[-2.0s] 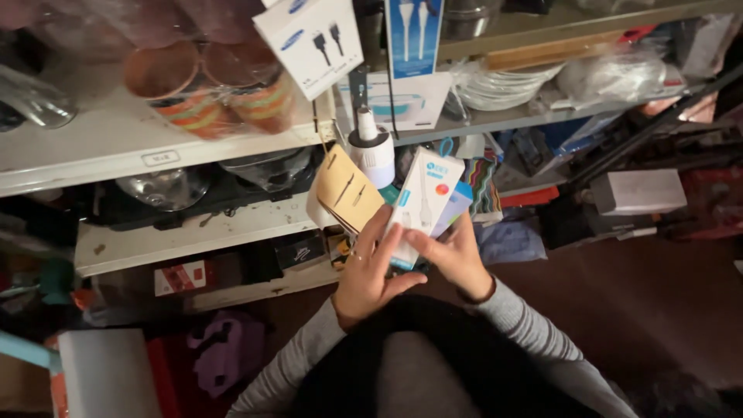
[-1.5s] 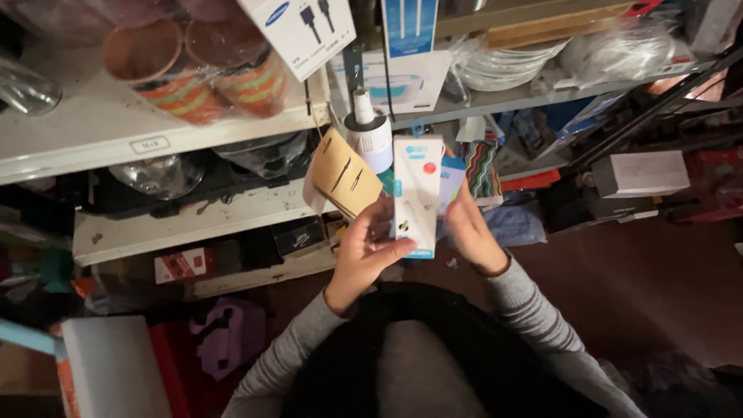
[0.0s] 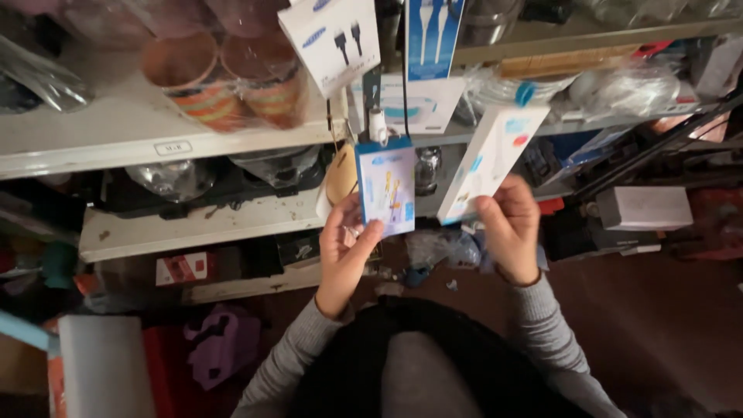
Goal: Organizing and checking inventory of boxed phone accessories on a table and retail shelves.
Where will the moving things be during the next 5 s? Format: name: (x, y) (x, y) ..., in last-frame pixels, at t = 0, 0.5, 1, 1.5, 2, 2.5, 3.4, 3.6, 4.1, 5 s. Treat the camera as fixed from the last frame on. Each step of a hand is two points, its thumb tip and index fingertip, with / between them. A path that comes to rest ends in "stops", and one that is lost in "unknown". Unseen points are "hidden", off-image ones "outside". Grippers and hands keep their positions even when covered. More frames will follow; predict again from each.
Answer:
white cable box with teal trim: (492, 160) (471, 52) (447, 76) (440, 65) (436, 11) (423, 43) stops
small blue and lilac cable box: (387, 188) (376, 189) (376, 191) (377, 192) (377, 192) (365, 189) (412, 177) (408, 168) (410, 121) (396, 105)
tan cardboard-backed packs: (340, 174) (340, 174) (340, 174) (340, 174) (340, 174) (340, 174) (340, 174) (340, 174) (361, 177) (372, 186)
left hand: (378, 225)/(365, 193) (369, 227)/(356, 193) (369, 228)/(357, 196) (369, 228)/(358, 196) (368, 229)/(357, 197) (360, 229)/(346, 198) (397, 213)/(390, 183) (396, 204)/(391, 176) (378, 218)/(373, 192) (356, 219)/(344, 198)
right hand: (478, 200)/(479, 186) (462, 123)/(469, 98) (450, 135)/(455, 109) (446, 124)/(450, 101) (438, 73)/(446, 60) (446, 151)/(454, 144) (426, 193)/(422, 170) (422, 183)/(419, 167) (419, 139)/(421, 121) (377, 224)/(390, 172)

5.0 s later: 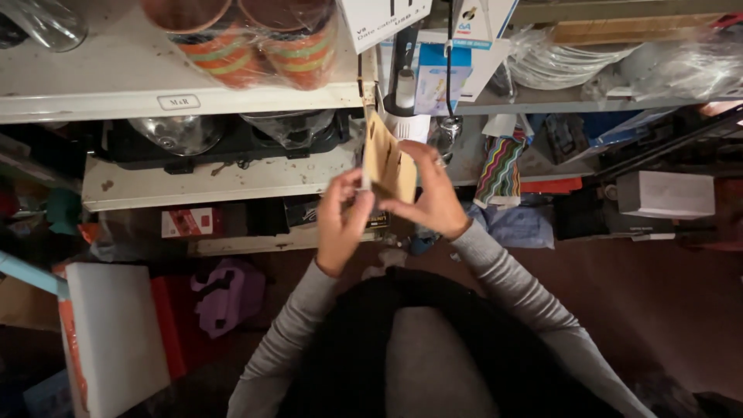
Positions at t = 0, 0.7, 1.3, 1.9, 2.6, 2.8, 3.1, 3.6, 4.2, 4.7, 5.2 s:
tan cardboard-backed packs: (389, 165) (384, 159) (378, 144) (376, 135) (368, 123) (368, 123) (372, 128) (403, 139) stops
left hand: (365, 192)/(353, 168) (363, 114)/(354, 91) (351, 77)/(357, 60) (348, 72)/(347, 60) (343, 52)/(339, 43) (345, 57)/(332, 41) (340, 75)/(326, 57) (313, 181)/(308, 173) (320, 209)/(307, 199) (294, 222)/(280, 215) (183, 233)/(171, 229)
right hand: (386, 199)/(406, 143) (396, 174)/(397, 152) (398, 176)/(399, 153) (401, 179)/(404, 153) (401, 179)/(406, 152) (408, 179)/(415, 152) (418, 183)/(427, 156) (440, 205)/(446, 181) (459, 205)/(461, 181) (452, 211)/(452, 189) (367, 233)/(366, 214)

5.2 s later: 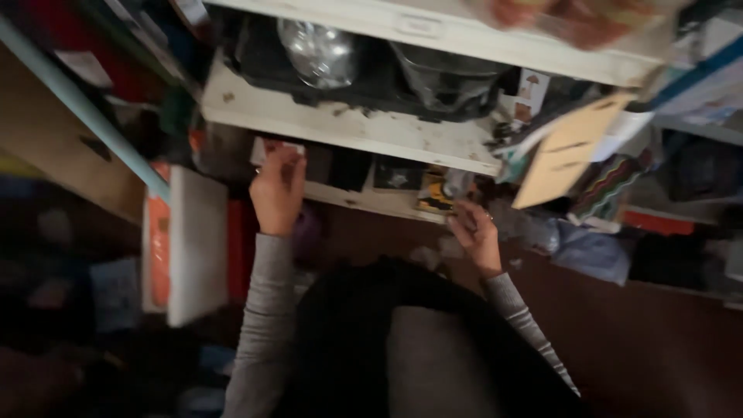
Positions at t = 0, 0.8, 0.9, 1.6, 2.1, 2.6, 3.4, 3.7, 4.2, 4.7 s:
steel kettle wrapped in clear plastic: (318, 52) (318, 52) (318, 52) (380, 48) (385, 61) (369, 146) (357, 213) (369, 213) (367, 213) (365, 222)
left hand: (299, 160)/(291, 152) (299, 128)/(293, 114) (301, 128)/(296, 114) (277, 117)/(270, 107) (281, 116)/(275, 102) (307, 129)/(338, 140) (382, 137)/(380, 153) (388, 140)/(388, 153) (387, 144)/(385, 157) (393, 160)/(389, 175)
right hand: (451, 221)/(457, 202) (391, 167)/(401, 145) (381, 143)/(393, 117) (390, 12)/outside (399, 25)/(404, 9) (375, 129)/(394, 103) (362, 265)/(348, 248) (361, 277)/(351, 252) (362, 275)/(356, 246) (389, 273)/(383, 256)

